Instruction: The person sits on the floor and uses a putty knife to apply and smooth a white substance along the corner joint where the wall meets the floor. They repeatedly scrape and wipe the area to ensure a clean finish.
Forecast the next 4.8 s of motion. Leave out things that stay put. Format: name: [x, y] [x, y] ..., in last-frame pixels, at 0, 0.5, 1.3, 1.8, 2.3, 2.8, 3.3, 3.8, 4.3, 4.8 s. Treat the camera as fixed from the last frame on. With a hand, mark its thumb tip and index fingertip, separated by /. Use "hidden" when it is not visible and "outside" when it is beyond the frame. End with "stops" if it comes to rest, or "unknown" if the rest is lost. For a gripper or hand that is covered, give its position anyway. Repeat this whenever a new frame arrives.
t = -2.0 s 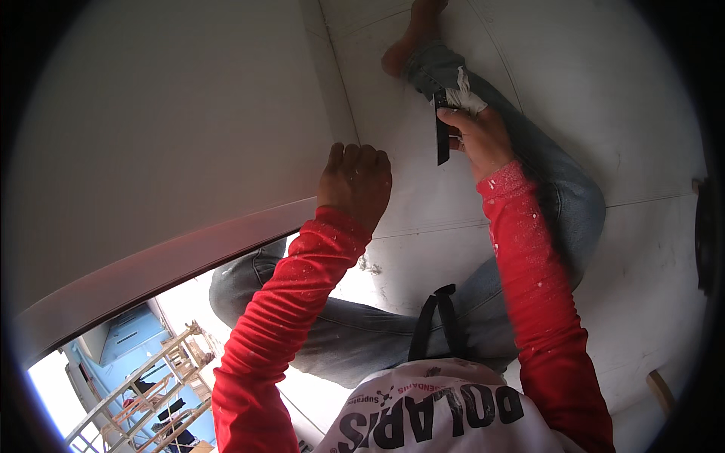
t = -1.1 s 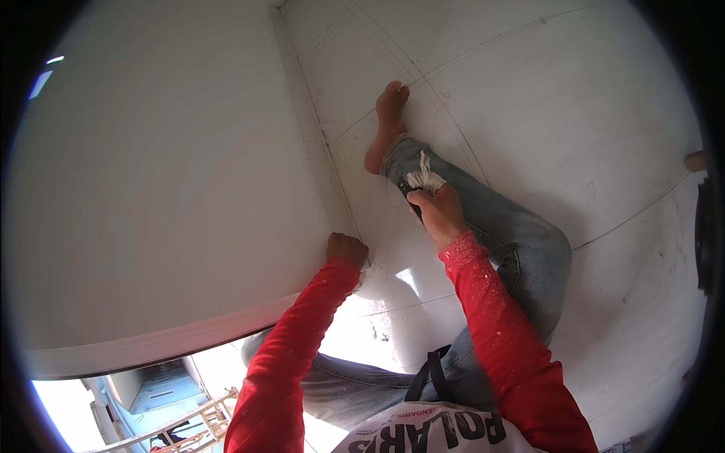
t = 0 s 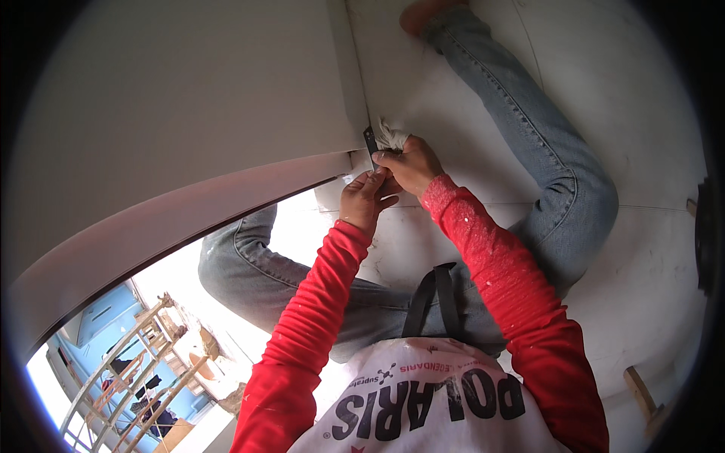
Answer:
black scraper blade: [373, 151] [367, 148] [359, 153] [357, 158] [362, 157] [358, 154] [364, 155] [376, 148] [376, 149] [371, 153]
white rag: [391, 136] [383, 143] [369, 144] [364, 146] [369, 144] [364, 140] [369, 141] [388, 128] [391, 139] [387, 146]
left hand: [377, 171]/[386, 173] [353, 164]/[364, 167] [362, 187]/[359, 176] [361, 187]/[357, 182] [367, 182]/[363, 180] [369, 182]/[362, 178] [371, 181]/[365, 176] [367, 202]/[360, 198] [242, 250]/[238, 242] [244, 246]/[242, 236]
right hand: [379, 155]/[382, 150] [372, 158]/[375, 141] [360, 160]/[363, 153] [357, 161]/[363, 158] [367, 161]/[372, 162] [363, 160]/[369, 162] [368, 159]/[372, 152] [380, 145]/[384, 141] [380, 156]/[384, 155] [375, 163]/[379, 158]

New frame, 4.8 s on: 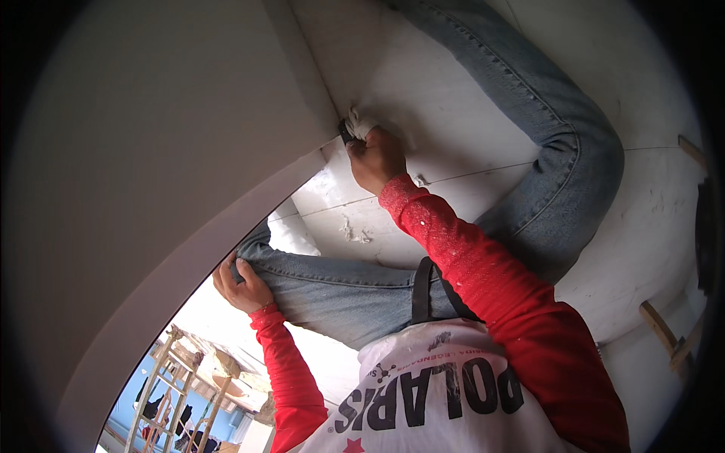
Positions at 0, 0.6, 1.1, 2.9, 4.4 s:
right hand: [352, 144]/[354, 138] [341, 142]/[348, 144] [347, 148]/[355, 153] [351, 150]/[360, 155] [339, 137]/[343, 139]

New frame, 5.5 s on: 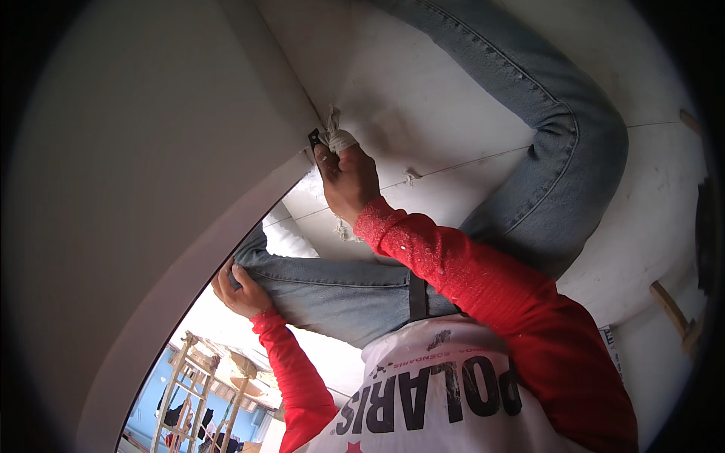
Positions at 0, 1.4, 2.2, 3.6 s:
black scraper blade: [315, 144] [304, 135] [307, 121] [279, 116]
white rag: [339, 136] [324, 125] [325, 105] [290, 93]
left hand: [234, 269]/[229, 260] [240, 259]/[228, 237] [141, 338]/[122, 300] [117, 331]/[116, 337]
right hand: [322, 145]/[326, 143] [305, 130]/[314, 131] [308, 109]/[323, 113] [281, 121]/[272, 111]

